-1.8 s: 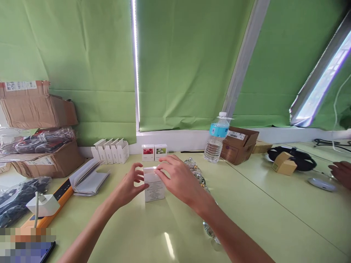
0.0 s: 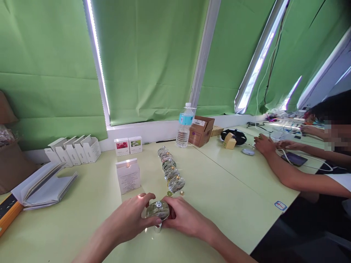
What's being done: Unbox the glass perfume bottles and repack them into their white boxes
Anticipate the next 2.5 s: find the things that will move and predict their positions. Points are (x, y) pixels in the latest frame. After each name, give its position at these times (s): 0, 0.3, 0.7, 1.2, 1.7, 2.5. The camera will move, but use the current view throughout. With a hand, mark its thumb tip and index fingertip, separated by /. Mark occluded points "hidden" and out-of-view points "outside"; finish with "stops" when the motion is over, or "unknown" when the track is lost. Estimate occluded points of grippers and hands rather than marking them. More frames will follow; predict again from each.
glass perfume bottle with silver neck: (157, 211) (146, 211) (140, 208) (134, 210) stops
left hand: (158, 218)/(155, 205) (147, 211)/(142, 212) (144, 212)/(132, 213) (146, 215)/(135, 216) stops
right hand: (161, 226)/(166, 216) (159, 225)/(154, 211) (152, 196)/(149, 197) (143, 198)/(138, 208) (143, 199)/(139, 212) (141, 199)/(139, 213)

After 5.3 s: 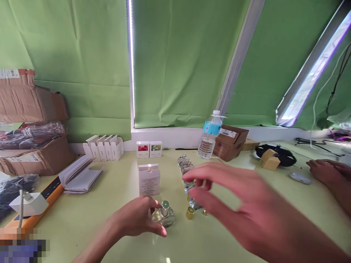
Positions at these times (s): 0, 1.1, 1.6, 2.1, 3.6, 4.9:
white perfume box: (149, 180) (152, 189) (154, 186) (153, 186) (157, 185) (157, 184)
glass perfume bottle with silver neck: (163, 216) (155, 179) (158, 174) (153, 179) (157, 176) hidden
silver perfume cap: (165, 207) (169, 174) (168, 171) hidden hidden hidden
left hand: (168, 236)/(157, 222) (149, 186)/(158, 185) (150, 186)/(151, 182) (150, 185)/(152, 178) (153, 184)/(160, 177) (151, 180)/(154, 174)
right hand: (195, 203)/(191, 191) (160, 185)/(154, 177) (164, 177)/(160, 172) (159, 181)/(151, 178) (166, 175)/(166, 184) (162, 176)/(161, 180)

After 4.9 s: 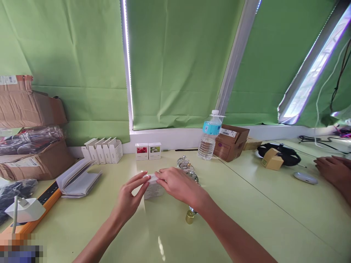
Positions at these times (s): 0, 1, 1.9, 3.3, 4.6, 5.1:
white perfume box: (154, 188) (150, 194) (138, 153) (142, 152) stops
white perfume box: (117, 151) (117, 151) (117, 151) (120, 165) (149, 189) (149, 189)
left hand: (148, 184)/(151, 178) (134, 180)/(136, 185) (134, 183)/(137, 188) unknown
right hand: (159, 179)/(158, 183) (158, 193)/(151, 187) (145, 152)/(139, 148) (113, 165)/(113, 171) (122, 260)/outside outside/(129, 262)

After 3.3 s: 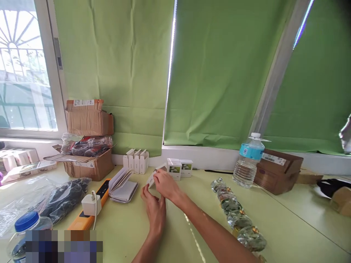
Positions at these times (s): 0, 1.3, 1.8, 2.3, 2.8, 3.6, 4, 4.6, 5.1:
white perfume box: (156, 178) (191, 209) (191, 209) (191, 209) (191, 209) (191, 209) (197, 221) (197, 231) (196, 228)
white cardboard insert: hidden (125, 185) (125, 180) (139, 173) (179, 215) (220, 182) (210, 187) (208, 192) (208, 195)
right hand: (156, 177)/(154, 183) outside outside outside (178, 262)/(170, 237) (218, 185)/(211, 189) (209, 191)/(202, 187) (208, 197)/(200, 192) (210, 199)/(203, 196)

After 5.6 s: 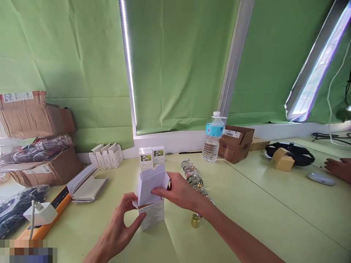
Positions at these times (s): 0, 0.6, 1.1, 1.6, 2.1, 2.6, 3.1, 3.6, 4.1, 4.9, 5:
white perfume box: (152, 213) (150, 209) (150, 203) (147, 196) stops
white cardboard insert: (151, 186) (146, 192) (148, 190) (145, 183) (146, 186) stops
glass perfume bottle with gold neck: (205, 206) (205, 206) (205, 206) (204, 207) (190, 219) (167, 234) (167, 232) (163, 233) (163, 232) (167, 231) (167, 232)
gold perfume cap: (195, 220) (195, 220) (195, 220) (195, 220) (195, 220) (195, 220) (195, 220) hidden hidden (187, 244) (187, 231)
small gold spray nozzle: (211, 219) (211, 219) (211, 219) (211, 219) (201, 219) (190, 219) (176, 219) (163, 221) (163, 220) (168, 219) (169, 220)
left hand: (142, 212)/(136, 201) (143, 212)/(135, 191) (144, 211)/(135, 187) (142, 209)/(138, 191) (152, 230)/(154, 218) (167, 241)/(166, 225) stops
right hand: (153, 192)/(154, 186) (152, 199)/(150, 198) (175, 173)/(169, 170) (216, 213)/(209, 199) (199, 221)/(195, 212) (213, 217)/(209, 215) (179, 223)/(174, 222) (169, 227)/(161, 230) (167, 230)/(159, 230) (187, 243)/(180, 240) (185, 233)/(180, 225)

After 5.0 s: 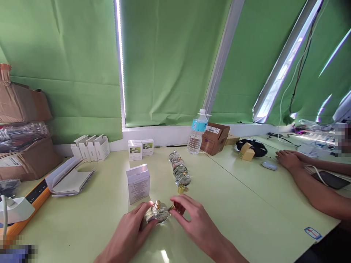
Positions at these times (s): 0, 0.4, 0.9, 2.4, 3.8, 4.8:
white perfume box: (139, 186) (139, 186) (139, 186) (141, 195) stops
glass perfume bottle with gold neck: (157, 213) (154, 215) (155, 213) (139, 179) (136, 186) hidden
gold perfume cap: (177, 208) (158, 205) (156, 206) (149, 172) hidden hidden
left hand: (155, 220)/(155, 207) (154, 221)/(155, 213) (154, 220)/(157, 209) (132, 195)/(136, 193) (133, 196)/(131, 182) (134, 188)/(129, 181)
right hand: (173, 212)/(169, 206) (157, 207)/(150, 202) (159, 214)/(153, 202) (142, 184)/(143, 176) (141, 184)/(140, 187) (147, 182)/(141, 171)

